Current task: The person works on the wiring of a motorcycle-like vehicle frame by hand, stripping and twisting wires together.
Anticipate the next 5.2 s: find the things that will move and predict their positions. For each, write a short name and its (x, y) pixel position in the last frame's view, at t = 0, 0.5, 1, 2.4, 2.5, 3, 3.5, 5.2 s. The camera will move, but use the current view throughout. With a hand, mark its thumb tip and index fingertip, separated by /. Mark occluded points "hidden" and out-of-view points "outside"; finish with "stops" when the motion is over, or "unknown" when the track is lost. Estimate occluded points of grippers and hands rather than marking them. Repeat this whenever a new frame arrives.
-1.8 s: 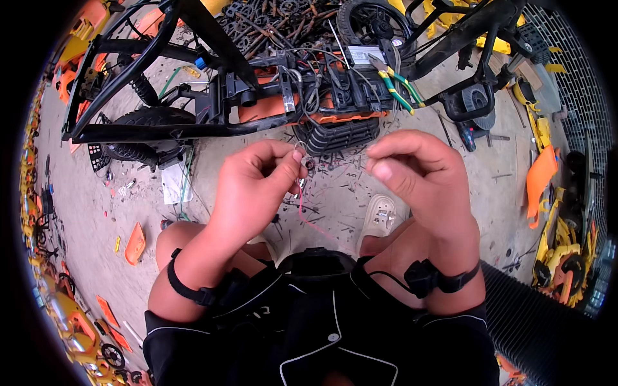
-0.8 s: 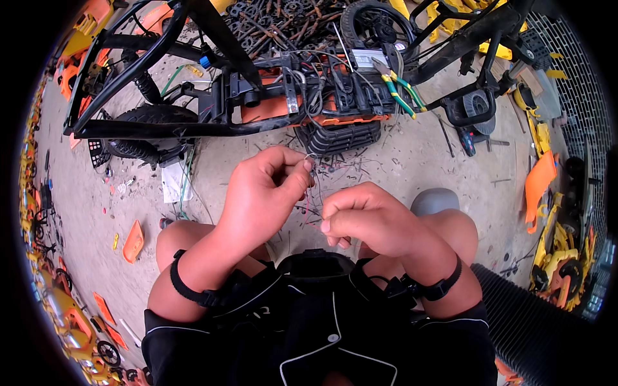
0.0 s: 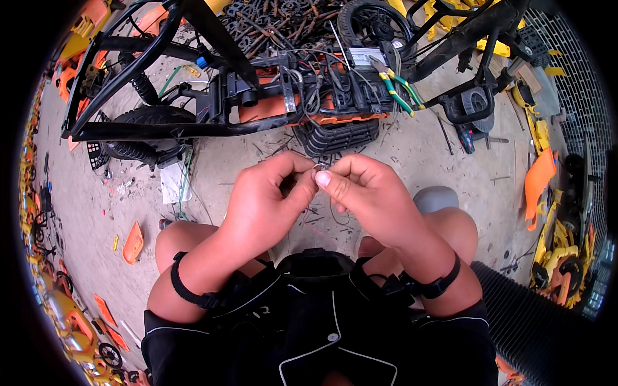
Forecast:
key ring with keys and thin red and black wires: (318, 177) (318, 187) (322, 190) (312, 176) (309, 176) (302, 172) (301, 171) (323, 177)
left hand: (313, 178)/(310, 176) (317, 192)/(319, 184) (318, 197)/(314, 195) (307, 178)/(310, 181) (304, 174)/(307, 175) (293, 154)/(296, 160) (295, 158)/(301, 161) (314, 190)/(316, 179)
right hand: (323, 179)/(324, 187) (328, 172)/(320, 169) (413, 114)/(399, 114) (470, 114)/(460, 114) (470, 117)/(462, 118) (462, 117)/(454, 120) (448, 109)/(437, 108) (341, 163)/(328, 160)

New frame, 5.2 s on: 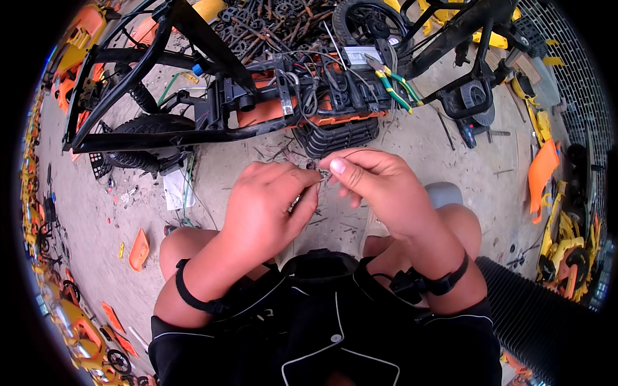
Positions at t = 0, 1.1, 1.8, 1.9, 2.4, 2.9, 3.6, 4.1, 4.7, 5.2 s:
key ring with keys and thin red and black wires: (320, 179) (313, 189) (310, 191) (310, 190) (320, 175) (327, 191) (324, 191) (323, 185) (317, 174) (304, 178)
left hand: (311, 192)/(312, 182) (306, 196)/(303, 198) (300, 204)/(301, 203) (303, 202)/(302, 203) (316, 183)/(318, 187) (321, 197)/(324, 199) (319, 197)/(320, 199) (320, 189)/(321, 192) (312, 178)/(308, 174) (297, 164)/(295, 160)
right hand: (336, 164)/(324, 162) (453, 97)/(436, 98) (462, 97)/(450, 101) (462, 97)/(449, 99) (353, 138)/(334, 144) (355, 139)/(354, 120) (337, 157)/(331, 153) (337, 162)/(328, 160) (328, 168)/(323, 174) (335, 203)/(338, 205)

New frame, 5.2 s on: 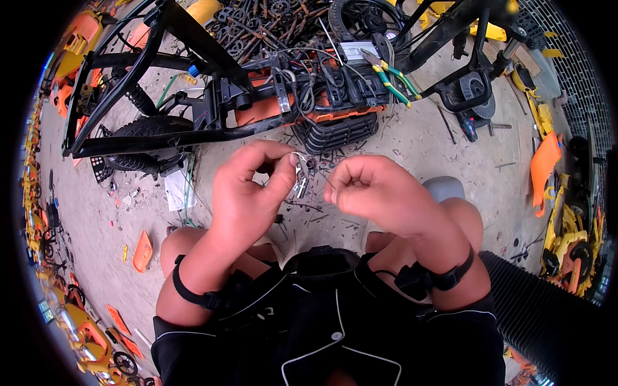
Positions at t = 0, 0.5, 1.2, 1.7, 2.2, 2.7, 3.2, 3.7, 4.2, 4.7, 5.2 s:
key ring with keys and thin red and black wires: (300, 175) (296, 171) (315, 176) (309, 169) (299, 172) (309, 174) (308, 177) (304, 172) (295, 171) (294, 169) (306, 163)
left hand: (293, 160)/(290, 157) (287, 158)/(286, 160) (307, 180)/(307, 183) (304, 173)/(300, 173) (292, 160)/(295, 164) (304, 174)/(307, 178) (305, 177)/(306, 183) (302, 171)/(305, 176) (288, 153)/(291, 160) (290, 151)/(293, 154) (301, 167)/(304, 166)
right hand: (332, 199)/(335, 201) (357, 180)/(362, 170) (332, 173)/(329, 166) (322, 178)/(316, 158) (328, 168)/(321, 152) (332, 161)/(327, 148) (320, 187)/(312, 154) (313, 187)/(313, 166) (415, 120)/(397, 142) (456, 120)/(484, 95) (318, 176)/(324, 154)

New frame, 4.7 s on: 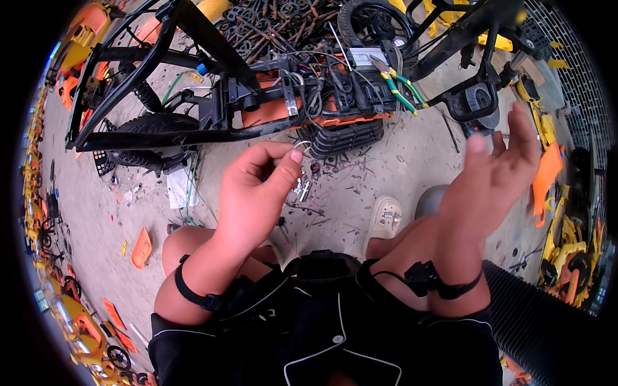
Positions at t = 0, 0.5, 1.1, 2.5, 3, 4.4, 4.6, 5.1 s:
key ring with keys and thin red and black wires: (302, 174) (315, 169) (318, 171) (319, 175) (319, 176) (316, 176) (313, 175) (311, 181)
left hand: (299, 156)/(301, 159) (309, 173)/(312, 172) (313, 175)/(315, 180) (318, 185)/(317, 182) (319, 185)/(318, 182) (319, 190)/(313, 167) stops
right hand: (465, 133)/(493, 109) (326, 182)/(333, 161) (331, 176)/(333, 161) (329, 179)/(333, 168) (327, 180)/(334, 174) (346, 160)/(339, 162) (340, 171)/(332, 173) (331, 181)/(325, 177)

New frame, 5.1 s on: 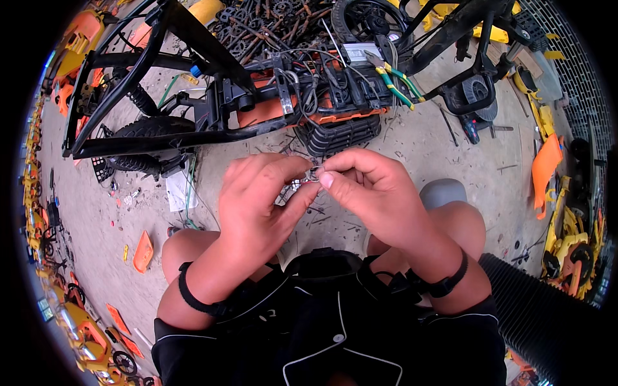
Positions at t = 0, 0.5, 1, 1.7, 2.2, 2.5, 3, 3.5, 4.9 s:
key ring with keys and thin red and black wires: (307, 179) (320, 178) (317, 175) (327, 176) (328, 177) (332, 173) (349, 161) (321, 145) (280, 173)
left hand: (312, 188)/(305, 164) (316, 187)/(313, 177) (313, 180)/(307, 180) (321, 185)/(315, 177) (326, 176)/(328, 175) (327, 173)/(330, 167) (347, 174)/(347, 171) (325, 164)/(325, 151) (278, 133)/(298, 122)
right hand: (327, 179)/(321, 175) (326, 186)/(326, 183) (324, 182)/(327, 177) (337, 178)/(337, 174) (337, 176)/(338, 176) (342, 170)/(342, 169) (356, 152)/(355, 150) (328, 144)/(323, 132) (344, 140)/(330, 136)

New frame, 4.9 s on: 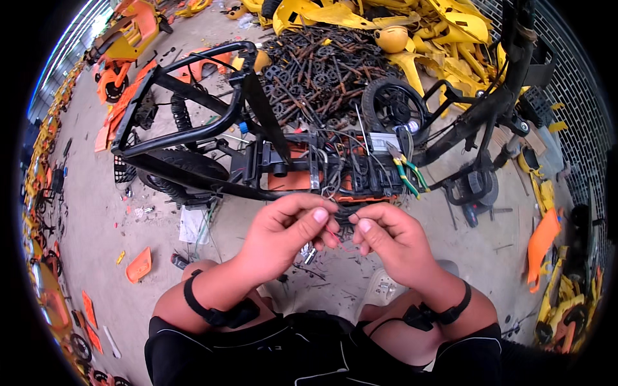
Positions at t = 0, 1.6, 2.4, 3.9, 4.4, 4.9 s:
key ring with keys and thin red and black wires: (314, 241) (319, 243) (311, 232) (334, 228) (341, 239) (340, 236)
left hand: (320, 213)/(334, 208) (331, 224)/(338, 224) (312, 201)/(321, 198) (335, 246)/(335, 241) (337, 259)/(337, 255) (335, 251)/(331, 249)
right hand: (364, 226)/(353, 220) (339, 243)/(338, 241) (338, 245)/(334, 242) (352, 227)/(344, 215) (365, 210)/(355, 207) (378, 201)/(366, 205)

